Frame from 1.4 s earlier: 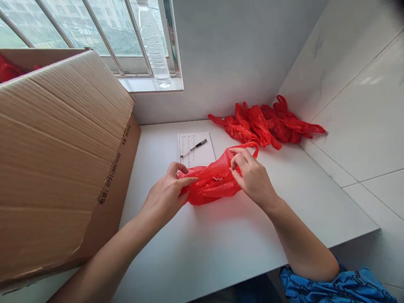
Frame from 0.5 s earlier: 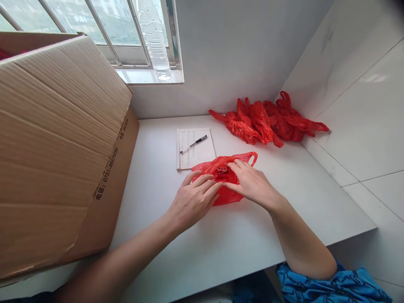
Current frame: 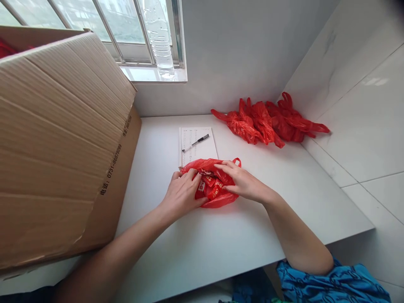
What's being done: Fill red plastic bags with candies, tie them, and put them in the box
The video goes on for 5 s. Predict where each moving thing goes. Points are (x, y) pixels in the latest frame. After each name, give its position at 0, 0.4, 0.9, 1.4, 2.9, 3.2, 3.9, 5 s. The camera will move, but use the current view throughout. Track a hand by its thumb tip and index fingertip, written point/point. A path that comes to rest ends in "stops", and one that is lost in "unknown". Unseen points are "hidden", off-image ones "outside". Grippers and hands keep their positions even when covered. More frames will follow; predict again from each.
red plastic bag of candies: (211, 183) (212, 181) (212, 181) (211, 178) (214, 178) (211, 178) (209, 169) (211, 172)
left hand: (205, 195)/(200, 184) (203, 183)/(199, 184) (204, 179)/(199, 179) (197, 171)/(197, 167) (199, 176)/(194, 157) unknown
right hand: (227, 186)/(213, 167) (230, 177)/(216, 161) (234, 176)/(218, 160) (238, 170)/(225, 167) (256, 145)/(256, 143) (252, 151)/(255, 155) (224, 141)/(229, 100) (227, 144)/(219, 143)

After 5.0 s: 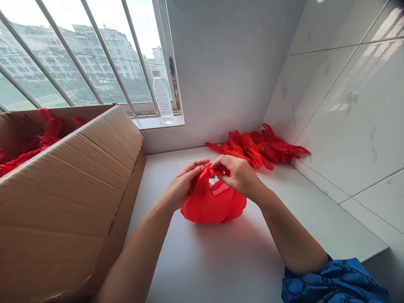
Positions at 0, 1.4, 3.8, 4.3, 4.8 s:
red plastic bag of candies: (213, 200) (212, 222) outside hidden hidden
left hand: (204, 168)/(209, 162) (211, 217)/(214, 196) unknown
right hand: (220, 174)/(213, 174) (210, 223)/(209, 192) (215, 219)/(217, 227) (216, 210)/(214, 214) (223, 162)/(226, 152)

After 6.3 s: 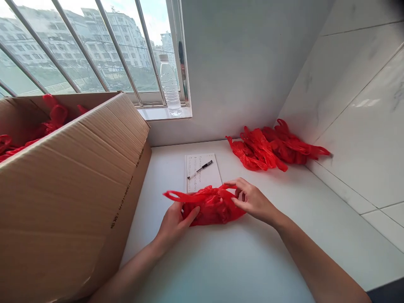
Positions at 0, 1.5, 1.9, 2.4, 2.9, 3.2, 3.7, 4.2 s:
red plastic bag of candies: (210, 207) (210, 212) (210, 213) (214, 212) (216, 215) (210, 209) (211, 198) (213, 204)
left hand: (197, 206)/(197, 197) (208, 223)/(211, 199) (208, 223)/(212, 199) (198, 205)/(199, 193) (199, 206)/(198, 205) (191, 197)/(193, 201) (213, 230)/(219, 218) (204, 213)/(199, 192)
right hand: (234, 197)/(225, 186) (208, 219)/(206, 195) (208, 218)/(206, 196) (225, 198)/(222, 187) (224, 207)/(234, 206) (227, 198)/(230, 200) (222, 203)/(218, 191) (229, 206)/(220, 192)

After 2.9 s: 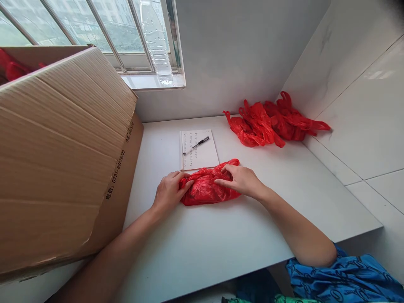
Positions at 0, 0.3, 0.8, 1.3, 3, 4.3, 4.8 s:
red plastic bag of candies: (208, 187) (203, 181) (204, 171) (206, 177) hidden hidden hidden
left hand: (192, 180)/(191, 179) (183, 171)/(185, 175) (205, 200)/(211, 189) (197, 186)/(192, 166) unknown
right hand: (216, 180)/(226, 179) (220, 171)/(223, 173) (215, 176)/(211, 166) (222, 179)/(213, 166) (213, 187)/(208, 191) (212, 186)/(206, 188) (213, 180)/(207, 179)

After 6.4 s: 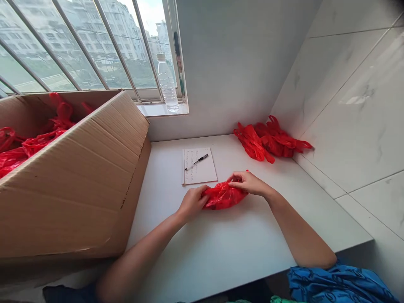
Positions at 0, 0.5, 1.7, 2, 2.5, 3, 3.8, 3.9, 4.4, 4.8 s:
red plastic bag of candies: (223, 195) (214, 193) (207, 184) (208, 183) (208, 182) (230, 205) (216, 191) stops
left hand: (210, 194)/(212, 197) (208, 185)/(207, 185) (198, 186)/(195, 173) (198, 184)/(194, 173) (195, 181)/(192, 171) (212, 207)/(216, 192) (205, 188)/(207, 181) (204, 188)/(206, 182) (202, 187)/(204, 182) (202, 187)/(204, 179)
right hand: (229, 184)/(229, 185) (223, 187)/(225, 186) (222, 182)/(220, 175) (222, 179)/(222, 171) (223, 178)/(222, 172) (231, 170)/(228, 175) (222, 193)/(216, 176) (221, 193)/(215, 177) (222, 189)/(217, 178) (222, 188)/(218, 176)

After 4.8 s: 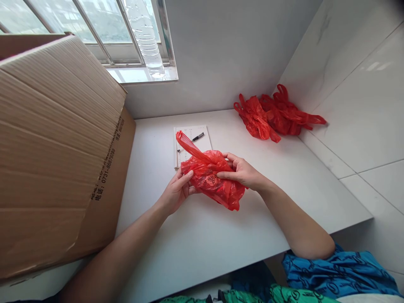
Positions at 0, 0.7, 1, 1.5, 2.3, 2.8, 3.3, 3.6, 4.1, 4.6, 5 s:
red plastic bag of candies: (213, 177) (213, 177) (213, 177) (213, 177) (211, 177) (204, 178) (211, 188) stops
left hand: (195, 172)/(197, 163) (205, 183)/(188, 157) (205, 183)/(188, 157) (205, 183)/(188, 157) (194, 173)/(186, 156) (171, 162)/(180, 162) (202, 188)/(207, 170) (214, 199)/(214, 170) (220, 208)/(214, 174) (219, 211)/(213, 176) (220, 215)/(218, 197)
right hand: (218, 174)/(214, 159) (216, 169)/(213, 158) (216, 170)/(213, 159) (215, 170)/(213, 159) (216, 173)/(212, 160) (226, 181)/(220, 154) (226, 187)/(216, 173) (215, 197)/(207, 170) (212, 201)/(207, 172) (209, 203)/(205, 173) (227, 175)/(222, 155)

